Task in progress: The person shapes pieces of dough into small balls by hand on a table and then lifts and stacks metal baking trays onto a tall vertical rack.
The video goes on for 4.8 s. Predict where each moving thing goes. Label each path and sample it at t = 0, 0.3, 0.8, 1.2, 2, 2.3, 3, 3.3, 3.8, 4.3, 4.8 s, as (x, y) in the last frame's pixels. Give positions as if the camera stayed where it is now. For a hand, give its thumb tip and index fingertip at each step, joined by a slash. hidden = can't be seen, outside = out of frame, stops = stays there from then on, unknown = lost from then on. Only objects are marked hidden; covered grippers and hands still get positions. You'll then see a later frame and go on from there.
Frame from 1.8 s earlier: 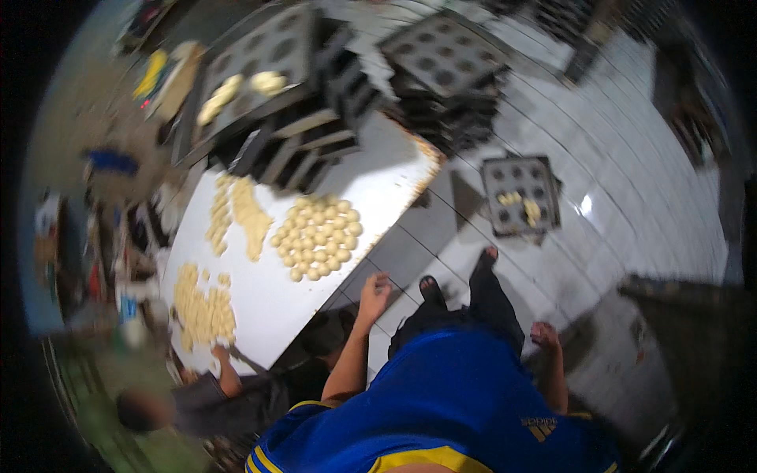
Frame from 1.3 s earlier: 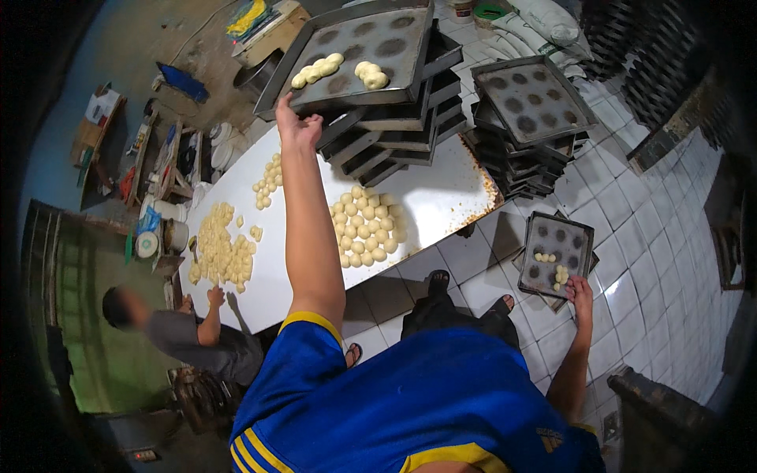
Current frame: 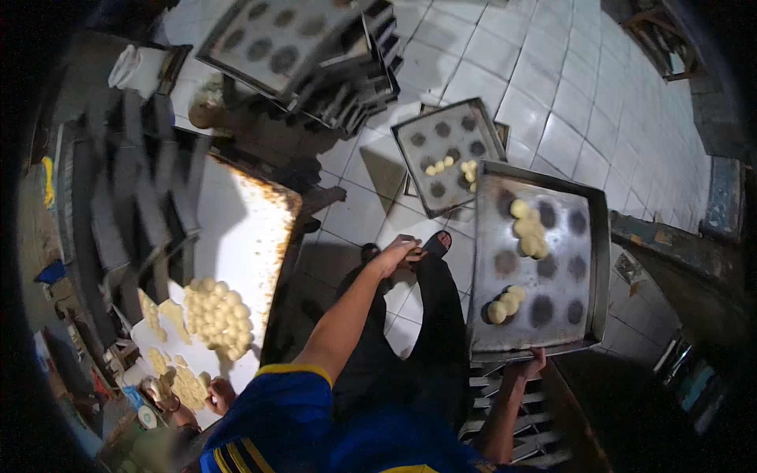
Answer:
metal baking tray with dough balls: (538, 263) (546, 239) (525, 203) (461, 165) (444, 151) (442, 153) (462, 137) (463, 141) (457, 150) (459, 147) (466, 148)
metal baking tray with dough balls: (450, 154) (450, 154) (449, 159) (404, 151) (455, 214) (450, 221) (446, 205) (447, 203) stops
dark metal baking tray: (413, 187) (413, 187) (413, 187) (413, 187) (413, 187) (413, 187) (472, 202) (471, 203) (483, 204) stops
left hand: (422, 245)/(420, 245) (427, 222)/(414, 223) (445, 222)/(440, 215) (408, 196)/(409, 191) (386, 145)/(382, 140) (390, 142)/(387, 136) (391, 152)/(391, 143) (392, 159)/(391, 154) (430, 195)/(428, 197) (402, 163)/(401, 159) (410, 159)/(409, 152)
right hand: (538, 346)/(534, 342) (531, 311)/(531, 306) (507, 264)/(510, 257) (464, 209)/(468, 207) (441, 226)/(438, 221) (425, 222)/(422, 222) (460, 213)/(457, 211) (485, 205)/(487, 201) (492, 202)/(489, 199) (491, 203)/(491, 196) (488, 210)/(489, 204)

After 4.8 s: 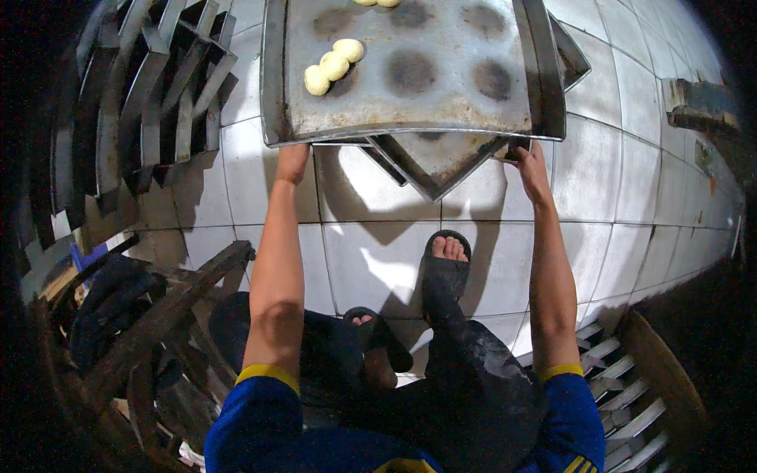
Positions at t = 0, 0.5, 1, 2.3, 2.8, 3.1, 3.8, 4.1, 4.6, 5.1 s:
metal baking tray with dough balls: (409, 47) (409, 43) (391, 38) (411, 53) (417, 50) (416, 41) (412, 46) (419, 55) (428, 72) (423, 76)
metal baking tray with dough balls: (433, 163) (434, 160) (415, 154) (409, 175) (444, 162) (444, 153) (430, 162) stops
dark metal baking tray: (509, 151) (509, 149) (509, 149) (509, 149) (509, 149) (491, 147) hidden hidden hidden hidden
left hand: (308, 127)/(305, 115) (435, 176)/(412, 163) (411, 175)/(391, 163) (274, 75)/(261, 65) (283, 103)/(263, 98) (283, 134)/(286, 130) (282, 118)/(289, 112) (288, 118)/(296, 112) (281, 115)/(290, 107) (277, 74)/(294, 80)
right hand: (516, 145)/(511, 134) (564, 65)/(561, 61) (556, 57)/(561, 58) (428, 194)/(438, 175) (444, 170)/(450, 170) (449, 166)/(449, 165) (551, 92)/(538, 89) (563, 104)/(547, 101) (566, 81)/(548, 79) (559, 61)/(541, 66)

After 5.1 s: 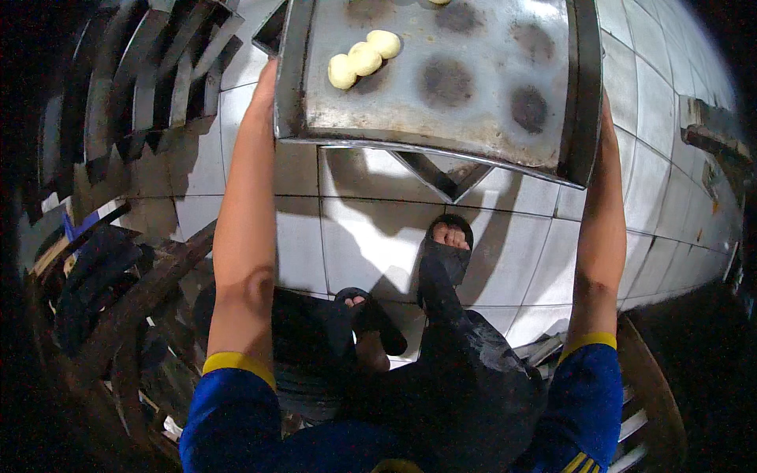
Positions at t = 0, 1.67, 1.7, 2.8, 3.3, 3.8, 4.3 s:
metal baking tray with dough balls: (444, 59) (424, 34) (455, 29) hidden hidden hidden hidden
left hand: (288, 46)/(305, 53) (292, 130)/(273, 103) (305, 128)/(283, 101) unknown
right hand: (590, 68)/(571, 70) (565, 92)/(568, 73) (573, 93)/(577, 76) unknown

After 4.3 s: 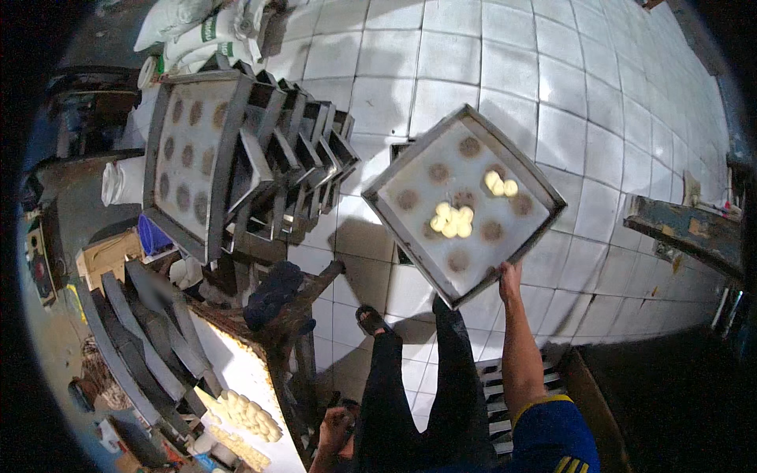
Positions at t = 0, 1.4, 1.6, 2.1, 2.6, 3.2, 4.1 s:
metal baking tray with dough balls: (464, 203) (363, 343) (363, 343) (363, 343) (363, 343) (363, 343) hidden
metal baking tray with dough balls: (112, 349) (112, 349) (112, 349) (127, 366) (293, 375) (473, 205) (502, 147)
left hand: (348, 418)/(341, 410) (290, 434)/(293, 427) (189, 434)/(189, 421) (162, 406)/(158, 396) (279, 434)/(275, 409) (364, 426)/(353, 411) (199, 436)/(198, 432)
right hand: (504, 264)/(510, 251) (340, 276)/(341, 270) (259, 359)/(261, 348) (293, 436)/(290, 418) (449, 423)/(452, 396) (471, 270)/(484, 261) (444, 309)/(443, 300)

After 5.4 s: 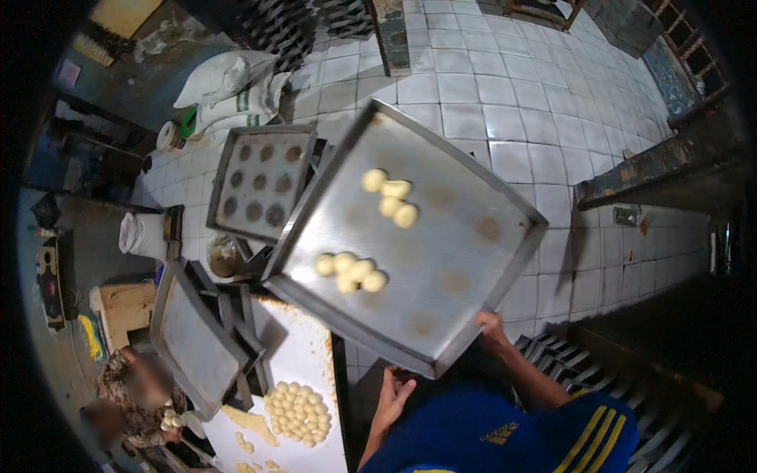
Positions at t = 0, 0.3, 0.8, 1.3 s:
metal baking tray with dough balls: (405, 236) (454, 211) (439, 203) (418, 214)
left hand: (409, 381)/(396, 365) (415, 368)/(406, 358) (370, 406)/(365, 404) (236, 426)/(237, 424)
right hand: (471, 322)/(466, 320) (490, 260)/(491, 251) (469, 244)/(467, 248) (470, 270)/(472, 263)

